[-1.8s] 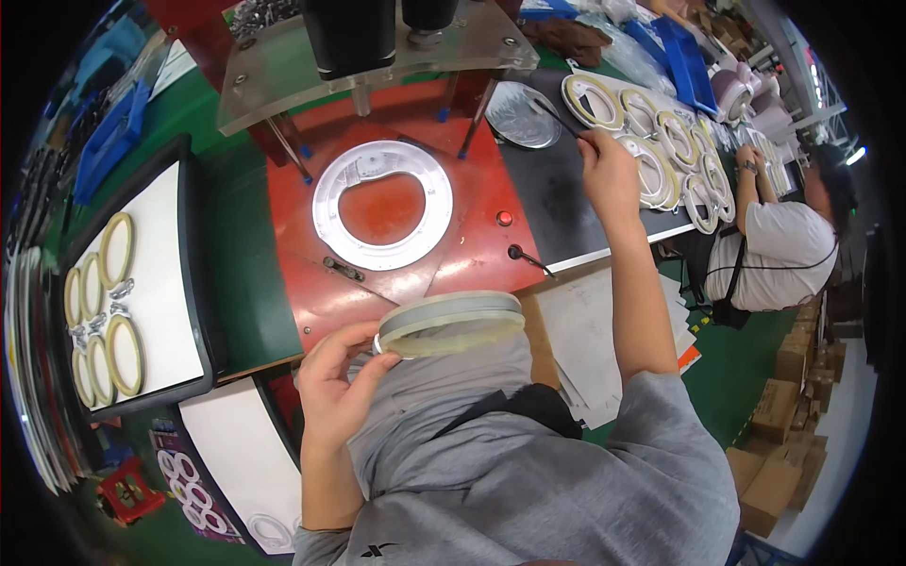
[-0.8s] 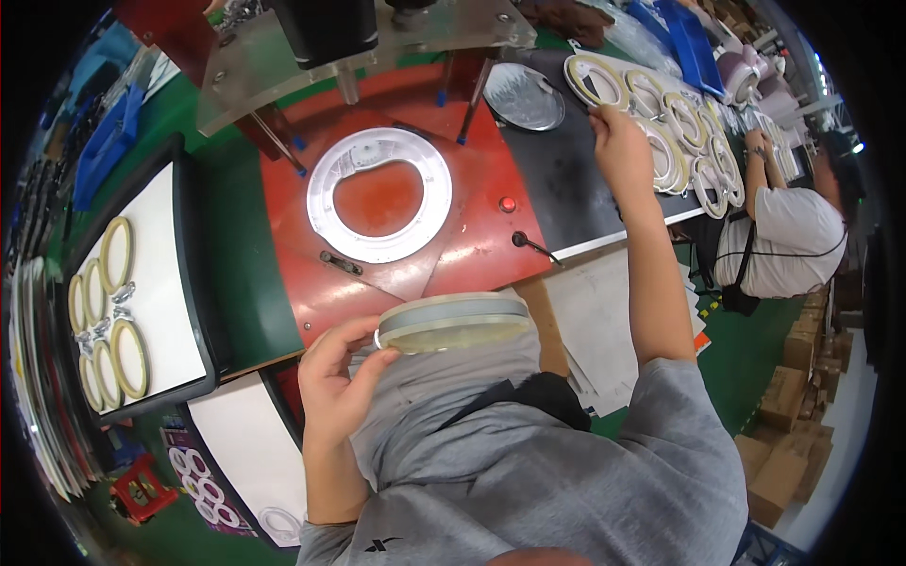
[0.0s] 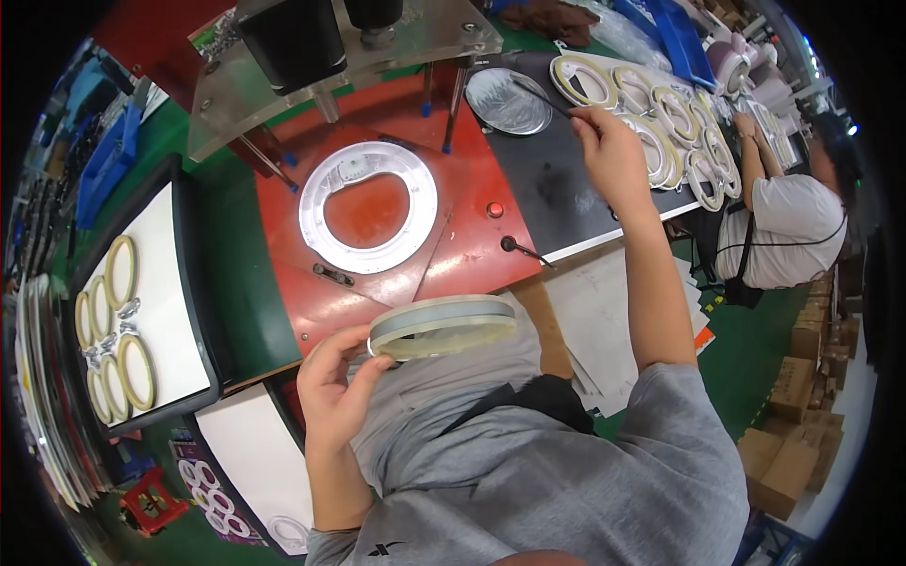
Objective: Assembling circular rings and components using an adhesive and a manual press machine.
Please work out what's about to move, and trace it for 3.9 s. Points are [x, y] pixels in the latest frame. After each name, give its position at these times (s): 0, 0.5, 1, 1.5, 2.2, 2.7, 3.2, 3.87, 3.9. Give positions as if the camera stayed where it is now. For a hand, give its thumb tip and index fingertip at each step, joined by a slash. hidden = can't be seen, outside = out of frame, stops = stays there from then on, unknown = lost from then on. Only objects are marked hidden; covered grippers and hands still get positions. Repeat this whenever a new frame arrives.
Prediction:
translucent yellowish toothed ring: [443, 327] [444, 324] [437, 390] [429, 382] [445, 395] [425, 383] [382, 319] [369, 205] [371, 205]
black adhesive brush: [546, 99] [530, 114] [576, 180] [477, 289] [534, 351] [581, 127] [545, 140] [546, 149] [546, 149]
left hand: [385, 361]/[373, 329] [389, 359]/[377, 326] [342, 385]/[336, 353] [312, 378]/[304, 349] [375, 412]/[363, 394] [345, 403]/[351, 381] [315, 350]/[301, 314] [333, 221]/[314, 229] [331, 218]/[312, 229]
right hand: [574, 127]/[572, 123] [565, 132]/[562, 126] [607, 199]/[584, 188] [554, 292]/[526, 271] [628, 359]/[587, 311] [619, 156]/[595, 143] [571, 159]/[569, 148] [373, 270]/[367, 241] [375, 266]/[369, 238]

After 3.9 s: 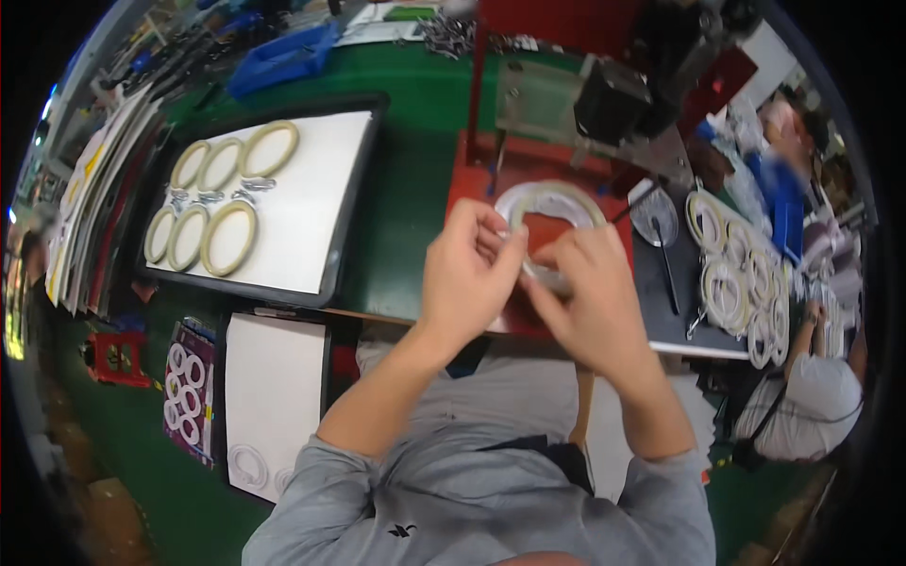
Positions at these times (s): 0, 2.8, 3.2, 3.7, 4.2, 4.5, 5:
translucent yellowish toothed ring: [555, 238] [550, 215] stops
left hand: [523, 229]/[501, 228] [491, 245]/[489, 221] [448, 259]/[439, 235] [445, 258]/[440, 240] [526, 266]/[531, 251] [534, 263]/[542, 257] [508, 266]/[517, 256]
right hand: [538, 281]/[550, 258] [726, 247]/[732, 226] [624, 325]/[630, 285] [624, 286]/[626, 259] [585, 254]/[578, 233] [581, 255]/[574, 239] [561, 261]/[554, 242]

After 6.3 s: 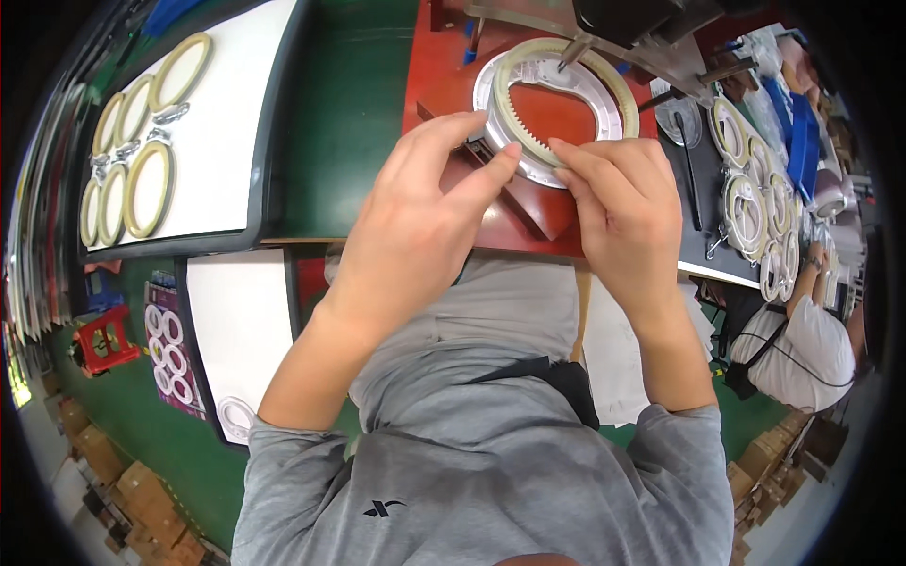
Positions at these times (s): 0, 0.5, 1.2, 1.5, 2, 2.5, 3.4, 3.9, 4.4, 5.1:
translucent yellowish toothed ring: [563, 110] [564, 111] [563, 114] [562, 111] [548, 117] [550, 118] [538, 109] [512, 98] [569, 237] [472, 99]
white ring housing: [549, 116] [549, 116] [549, 116] [549, 116] [549, 116] [549, 116] [540, 108] [518, 102] [559, 233] [500, 109]
left hand: [473, 194]/[505, 155] [487, 159]/[490, 131] [509, 105]/[513, 80] [502, 91]/[511, 72] [508, 88]/[517, 85] [511, 94]/[522, 84] [494, 83]/[467, 54] [469, 100]/[434, 93] [518, 326]/[525, 257] [427, 103]/[422, 86]
right hand: [571, 176]/[565, 150] [564, 181]/[559, 151] [558, 179]/[546, 149] [559, 185]/[544, 151] [560, 105]/[583, 56] [545, 110]/[581, 65] unknown

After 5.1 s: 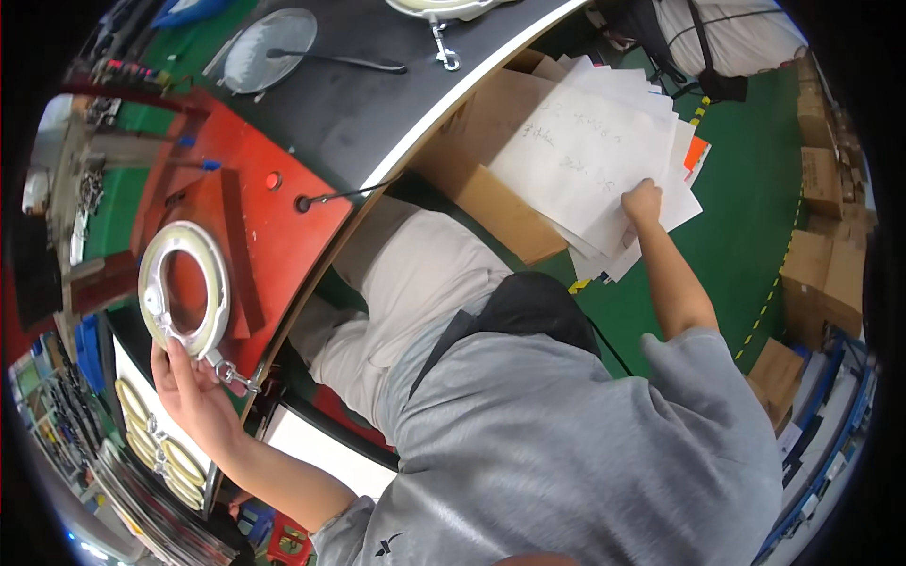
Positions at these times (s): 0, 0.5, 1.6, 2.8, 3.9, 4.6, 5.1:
translucent yellowish toothed ring: [185, 289] [176, 305] [182, 306] [179, 305] [177, 308] [192, 314] [211, 286]
white ring housing: [185, 289] [177, 303] [182, 305] [180, 305] [177, 307] [192, 314] [210, 286]
white card sheet with printed back: [573, 153] [564, 149] [557, 139] [535, 130] [562, 167] [526, 156] [565, 158]
bundle of printed card sheets: [566, 158] [566, 158] [566, 158] [548, 159] [533, 190] stops
left hand: [168, 345]/[168, 324] [162, 341]/[160, 332] [165, 351]/[157, 338] [169, 355]/[160, 337] [166, 358]/[158, 339] [179, 360]/[169, 342] [190, 334]/[179, 319]
right hand: [629, 195]/[642, 187] [628, 187]/[635, 184] [588, 176]/[601, 160] [525, 180]/[552, 156] [577, 166]/[571, 175] [579, 176]/[574, 179] [639, 159]/[639, 166]

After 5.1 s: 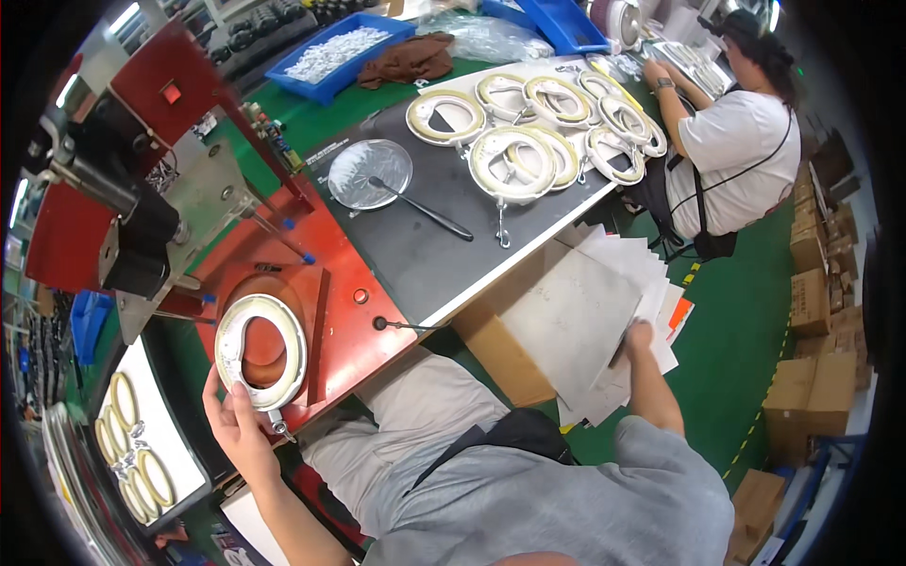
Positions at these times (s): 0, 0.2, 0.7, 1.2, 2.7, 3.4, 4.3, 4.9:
white card sheet with printed back: [569, 314] [660, 300] [714, 257] [663, 383] [576, 376] [573, 378] [603, 348] [572, 330]
assembled ring with metal clasp: [512, 163] [512, 163] [512, 163] [512, 163] [512, 163] [512, 163] [583, 107] [623, 108]
assembled ring with metal clasp: [559, 99] [559, 99] [559, 99] [559, 99] [553, 91] [527, 146] [595, 94] [629, 101]
left hand: [233, 383]/[221, 364] [230, 390]/[217, 373] [382, 448]/[388, 422] [438, 371]/[501, 381] [504, 386]/[509, 365] [499, 387]/[502, 367] [527, 365]/[531, 333] [484, 375]/[478, 338]
right hand: [634, 317]/[633, 324] [708, 284]/[709, 291] [799, 250]/[796, 237] [851, 309]/[839, 318] [556, 111]/[561, 106] [551, 191]/[538, 174] [596, 123]/[600, 109] [613, 122]/[622, 114]

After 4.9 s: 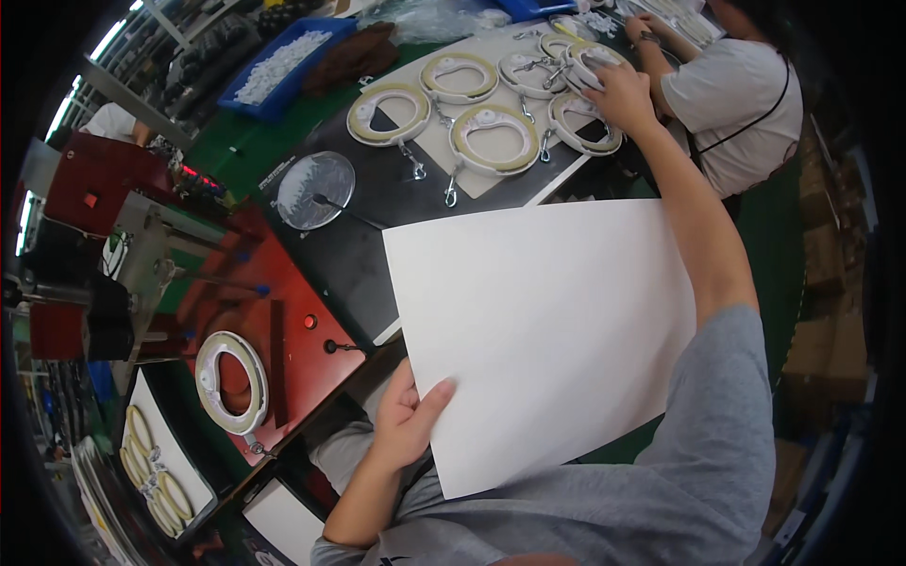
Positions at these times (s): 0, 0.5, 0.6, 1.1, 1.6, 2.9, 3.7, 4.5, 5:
white card sheet with printed back: [541, 333] [523, 292] [520, 271] [545, 178] [493, 137] [490, 116] stops
assembled ring with metal clasp: [595, 74] [595, 71] [596, 65] outside [574, 38] [499, 37] [490, 56] stops
assembled ring with metal clasp: [597, 65] [601, 63] [602, 57] outside [576, 29] [495, 28] [420, 90] [434, 88] [434, 88]
assembled ring with metal clasp: [600, 83] [596, 78] [595, 72] outside [571, 47] [554, 49] stops
left hand: [447, 385]/[442, 346] [428, 354]/[418, 314] [422, 330]/[413, 295] [435, 209]/[429, 190] [419, 165]/[411, 150] [495, 251]/[498, 214] [377, 394]/[375, 382] [363, 412]/[363, 404] [364, 412]/[360, 405]
right hand: [586, 90]/[596, 80] [579, 100]/[595, 87] [578, 92]/[596, 82] [593, 4]/outside [559, 63]/[581, 57] [482, 58]/[497, 46] [403, 125]/[407, 99] [525, 84]/[544, 64] [537, 64]/[549, 52]

